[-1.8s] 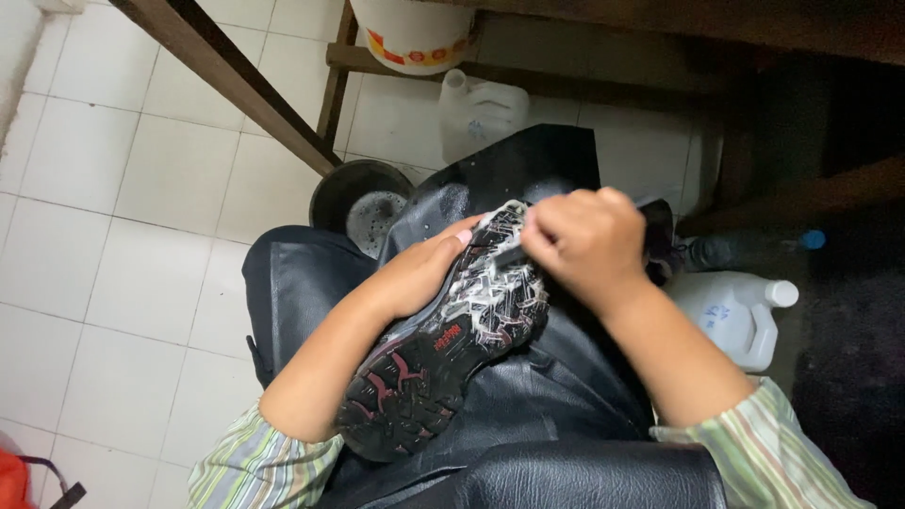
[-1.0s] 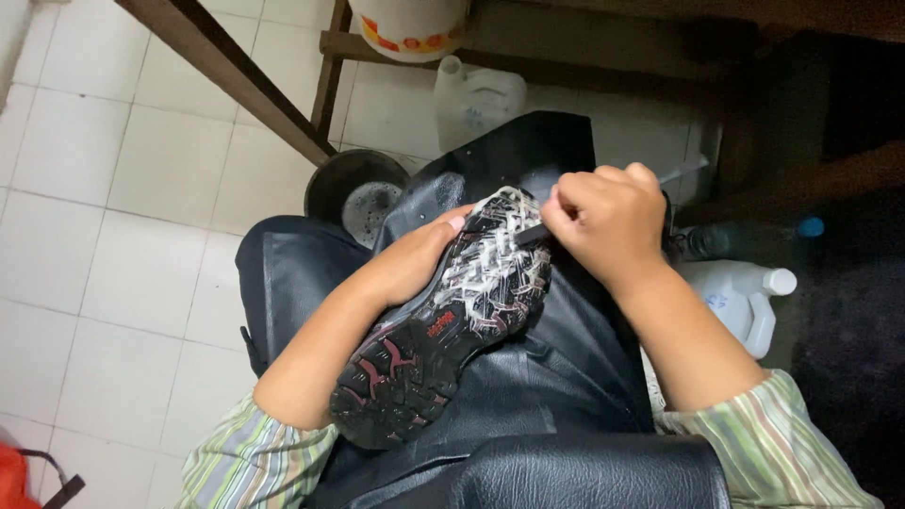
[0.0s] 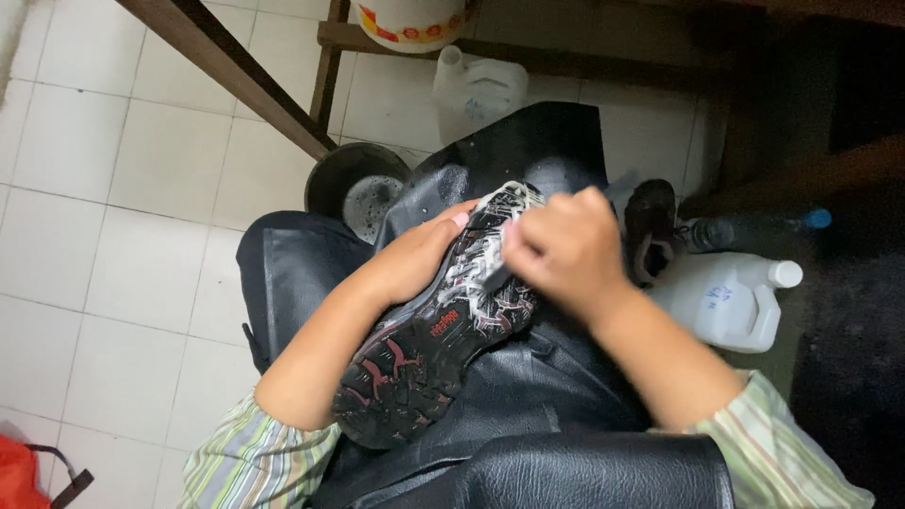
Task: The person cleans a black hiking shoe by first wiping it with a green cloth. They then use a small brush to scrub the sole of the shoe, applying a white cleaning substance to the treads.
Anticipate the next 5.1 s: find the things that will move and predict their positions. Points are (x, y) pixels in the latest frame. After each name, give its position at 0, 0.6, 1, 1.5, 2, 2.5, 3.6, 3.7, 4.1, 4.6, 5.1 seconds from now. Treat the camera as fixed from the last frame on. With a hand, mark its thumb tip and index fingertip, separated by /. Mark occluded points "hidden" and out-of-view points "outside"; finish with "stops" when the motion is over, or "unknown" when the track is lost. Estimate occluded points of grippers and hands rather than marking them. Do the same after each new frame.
small dark brush: (498, 280) (494, 263) (465, 286) (522, 206) (496, 223) (467, 236) (513, 238) (498, 235) (510, 236) (470, 229) (462, 236)
left hand: (457, 214)/(487, 199) (462, 210)/(487, 196) (467, 209)/(496, 195) (460, 214)/(493, 198) (460, 213)/(490, 198) (464, 206)/(493, 194) (463, 212)/(503, 200) (462, 212)/(502, 201) (454, 218)/(499, 203) (463, 208)/(494, 204) (475, 218)/(505, 199)
right hand: (510, 222)/(532, 249) (502, 208)/(528, 233) (469, 242)/(498, 262) (542, 165)/(557, 184) (518, 181)/(542, 207) (489, 199)/(514, 226) (564, 253)/(537, 243) (560, 258)/(522, 237) (564, 257)/(538, 240) (520, 250)/(497, 239) (507, 252)/(500, 254)

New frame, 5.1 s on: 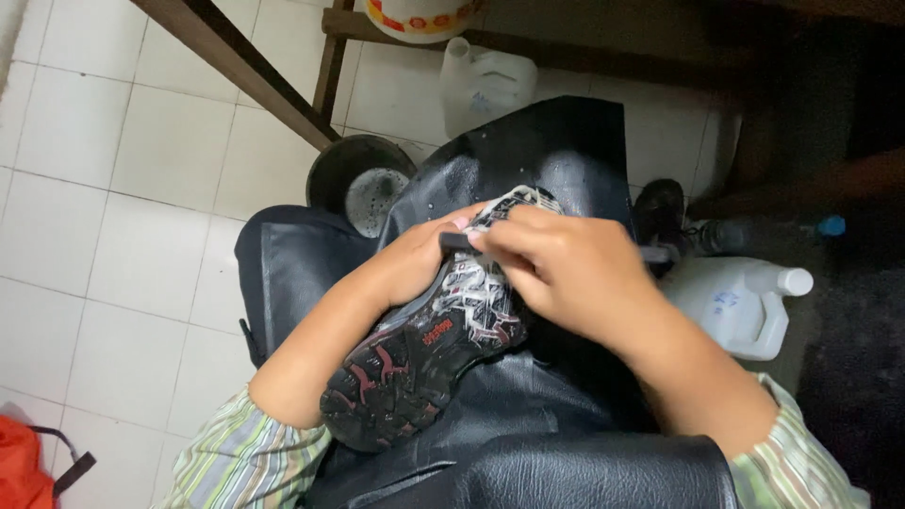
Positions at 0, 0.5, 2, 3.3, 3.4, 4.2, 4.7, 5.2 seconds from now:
small dark brush: (457, 242) (476, 241) (498, 264) (457, 257) (457, 263) (466, 266) (503, 265) (501, 271)
left hand: (471, 224)/(504, 203) (456, 217)/(493, 203) (459, 217)/(496, 207) (458, 217)/(496, 201) (456, 215)/(494, 199) (459, 214)/(495, 201) (454, 215)/(494, 195) (453, 218)/(493, 199)
right hand: (503, 260)/(496, 262) (511, 260)/(502, 257) (545, 279)/(521, 273) (502, 275)/(493, 275) (500, 277)/(493, 279) (508, 282)/(492, 274) (544, 278)/(534, 273) (551, 290)/(536, 280)

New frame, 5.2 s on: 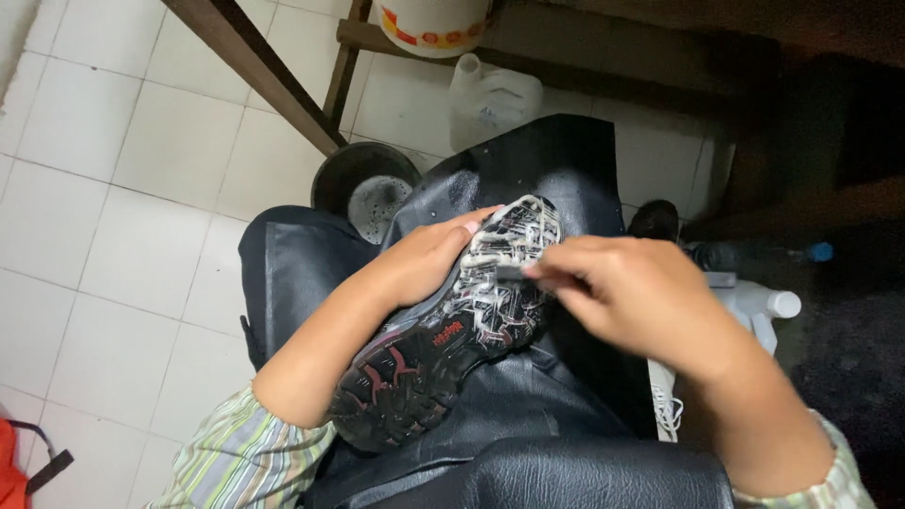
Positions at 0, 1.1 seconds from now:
small dark brush: (511, 273) (474, 265)
left hand: (466, 220)/(504, 203) (453, 205)/(493, 207)
right hand: (559, 293)/(544, 283) (540, 293)/(517, 281)

